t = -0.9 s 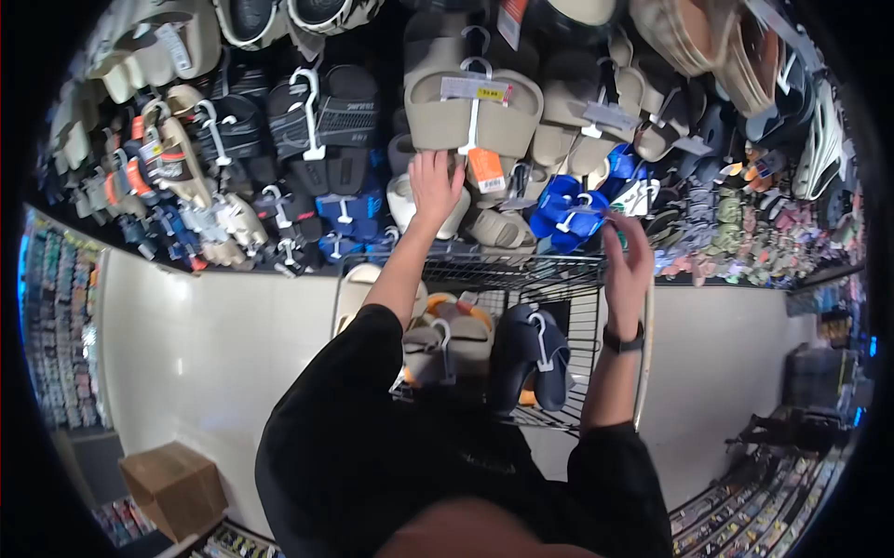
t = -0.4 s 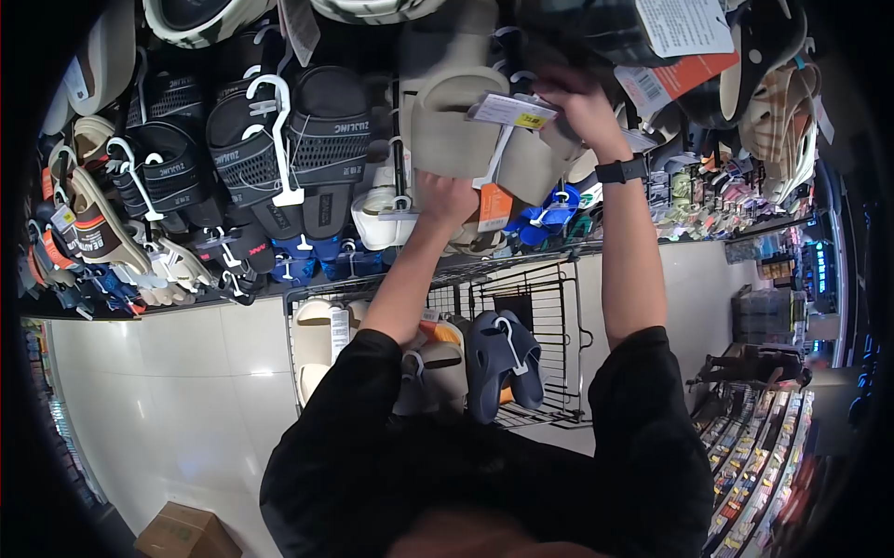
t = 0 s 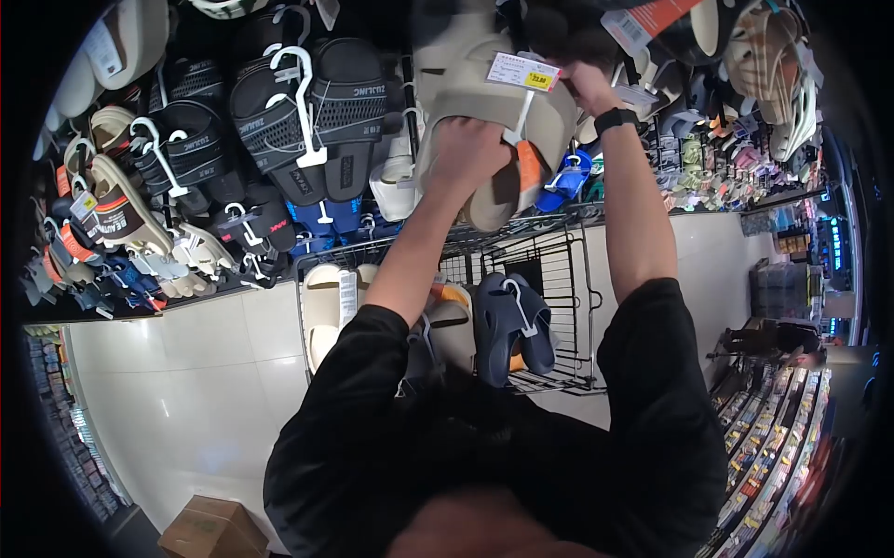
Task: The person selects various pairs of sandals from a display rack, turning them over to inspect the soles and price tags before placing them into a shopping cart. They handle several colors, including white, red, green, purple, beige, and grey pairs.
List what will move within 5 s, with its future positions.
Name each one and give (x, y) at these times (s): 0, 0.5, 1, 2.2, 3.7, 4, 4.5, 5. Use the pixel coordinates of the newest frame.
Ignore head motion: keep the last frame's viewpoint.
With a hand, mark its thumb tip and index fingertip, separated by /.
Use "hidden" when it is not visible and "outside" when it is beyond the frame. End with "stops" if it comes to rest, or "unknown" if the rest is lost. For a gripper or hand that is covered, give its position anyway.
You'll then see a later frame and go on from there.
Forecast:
beige slide sandals with orange tag: (492, 139) (532, 289) (550, 467) (508, 375) (413, 380) stops
black slide sandals on white hanger: (310, 119) (310, 119) (310, 119) (310, 119) (323, 108) (304, 132) (349, 248) (347, 396)
wire shopping cart: (454, 310) (454, 310) (454, 310) (455, 305) (371, 333) stops
left hand: (495, 136)/(500, 120) (515, 265)/(505, 265) (518, 409)/(508, 410) (498, 360)/(487, 359) (326, 147)/(308, 136) (307, 158)/(289, 149) (311, 258)/(317, 266) (352, 432)/(363, 432)
right hand: (544, 63)/(538, 65) (544, 332)/(556, 323) (549, 461)/(544, 454) (611, 387)/(620, 380) (345, 84)/(339, 68) (314, 39)/(325, 48) (436, 258)/(442, 242) (411, 477)/(428, 469)

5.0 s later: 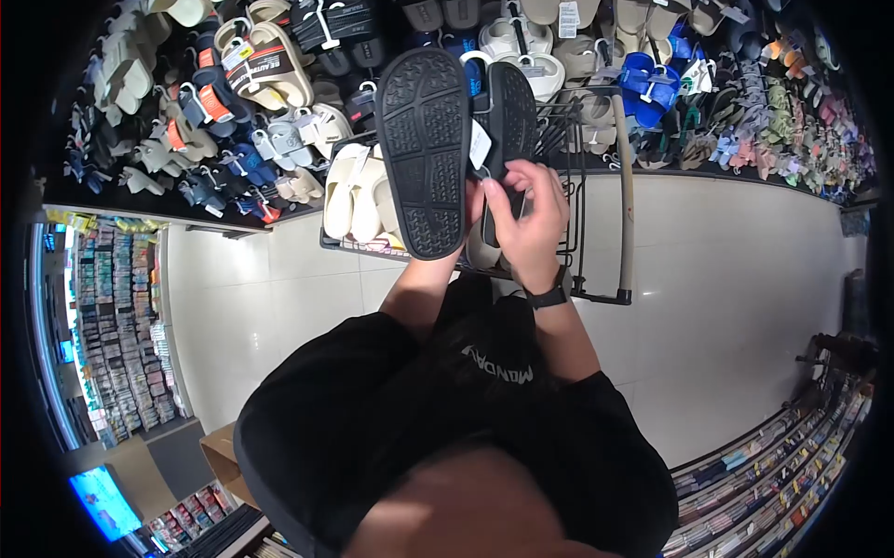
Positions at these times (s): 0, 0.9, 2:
black slide sandals on white hanger: (450, 151) (325, 229) (427, 206)
left hand: (447, 176)/(457, 180) (339, 237)/(348, 233) (426, 224)/(419, 225)
right hand: (493, 182)/(512, 167) (373, 283)/(349, 280) (625, 246)/(638, 237)

